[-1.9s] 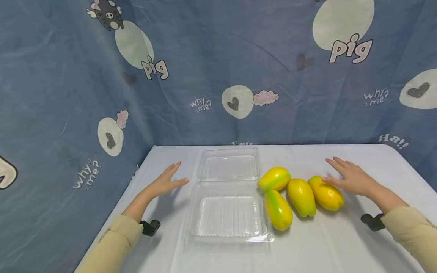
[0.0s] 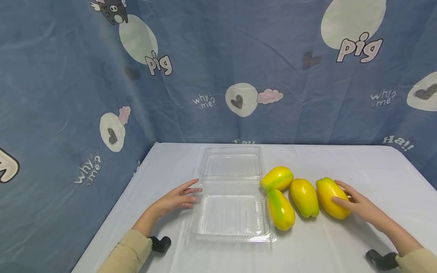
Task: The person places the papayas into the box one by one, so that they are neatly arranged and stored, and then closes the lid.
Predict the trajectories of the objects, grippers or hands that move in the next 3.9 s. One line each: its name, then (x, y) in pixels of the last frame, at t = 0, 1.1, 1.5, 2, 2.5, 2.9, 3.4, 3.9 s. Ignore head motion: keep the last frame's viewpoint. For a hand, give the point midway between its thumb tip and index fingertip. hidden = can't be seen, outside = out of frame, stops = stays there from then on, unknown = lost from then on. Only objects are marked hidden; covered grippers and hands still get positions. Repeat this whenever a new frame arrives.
yellow-green papaya: (333, 199) (328, 184) (314, 175) (291, 167) (267, 167) (250, 168) (232, 172) (221, 176)
right hand: (326, 188) (322, 175) (308, 167) (285, 159) (260, 159) (244, 160) (226, 164) (215, 170)

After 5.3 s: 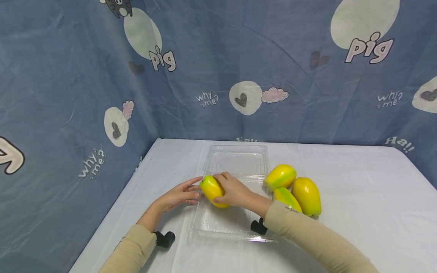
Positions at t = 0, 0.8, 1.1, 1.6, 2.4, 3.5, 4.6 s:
yellow-green papaya: (216, 192) (214, 193) (217, 197) (221, 201) (213, 194) stops
right hand: (206, 187) (204, 190) (205, 193) (209, 197) (205, 191) (228, 174) (270, 197)

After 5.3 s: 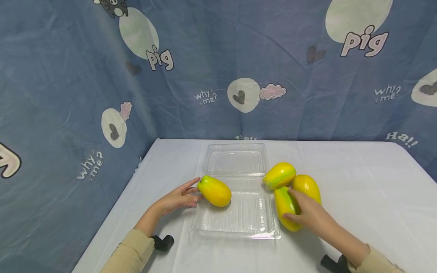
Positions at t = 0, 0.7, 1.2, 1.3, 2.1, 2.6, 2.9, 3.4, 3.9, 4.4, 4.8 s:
yellow-green papaya: (288, 209) (289, 211) (289, 214) (290, 213) (283, 199) (275, 195) (265, 194) (249, 196) (235, 201) (224, 206) (219, 209)
right hand: (278, 202) (283, 206) (284, 209) (284, 209) (277, 197) (270, 194) (261, 194) (245, 194) (230, 200) (220, 206) (215, 209)

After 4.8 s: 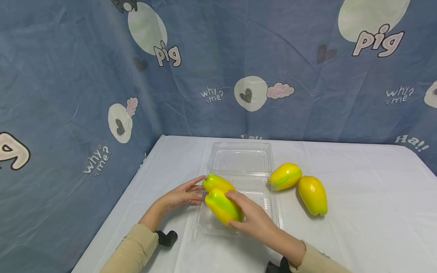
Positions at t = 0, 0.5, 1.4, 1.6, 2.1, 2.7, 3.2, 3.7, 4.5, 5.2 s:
yellow-green papaya: (225, 208) (221, 211) (218, 215) stops
right hand: (220, 208) (216, 211) (215, 214) (215, 214) (217, 212) (233, 205) (258, 191) (283, 183) (304, 187) (314, 190)

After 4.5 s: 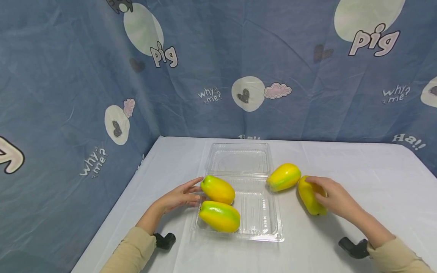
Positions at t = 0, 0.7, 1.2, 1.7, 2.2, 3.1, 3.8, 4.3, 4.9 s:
yellow-green papaya: (312, 195) (314, 191) (314, 185) (312, 182) (311, 181) (313, 173) (297, 171) (282, 171) (268, 175)
right hand: (302, 187) (312, 190) (308, 185) (305, 182) (305, 180) (305, 169) (289, 168) (274, 168) (261, 171)

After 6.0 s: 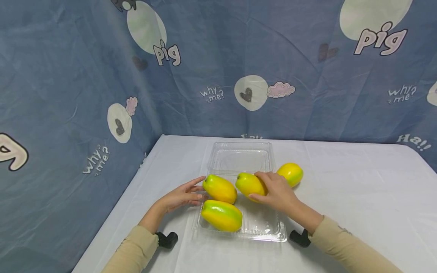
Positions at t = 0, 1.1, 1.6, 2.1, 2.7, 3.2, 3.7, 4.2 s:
yellow-green papaya: (289, 175) (289, 175) (289, 175) (288, 178) (289, 176) (291, 175) (293, 174) (299, 169)
right hand: (245, 184) (244, 191) (257, 175) (277, 169) (282, 175) (284, 174) (286, 173) (291, 168)

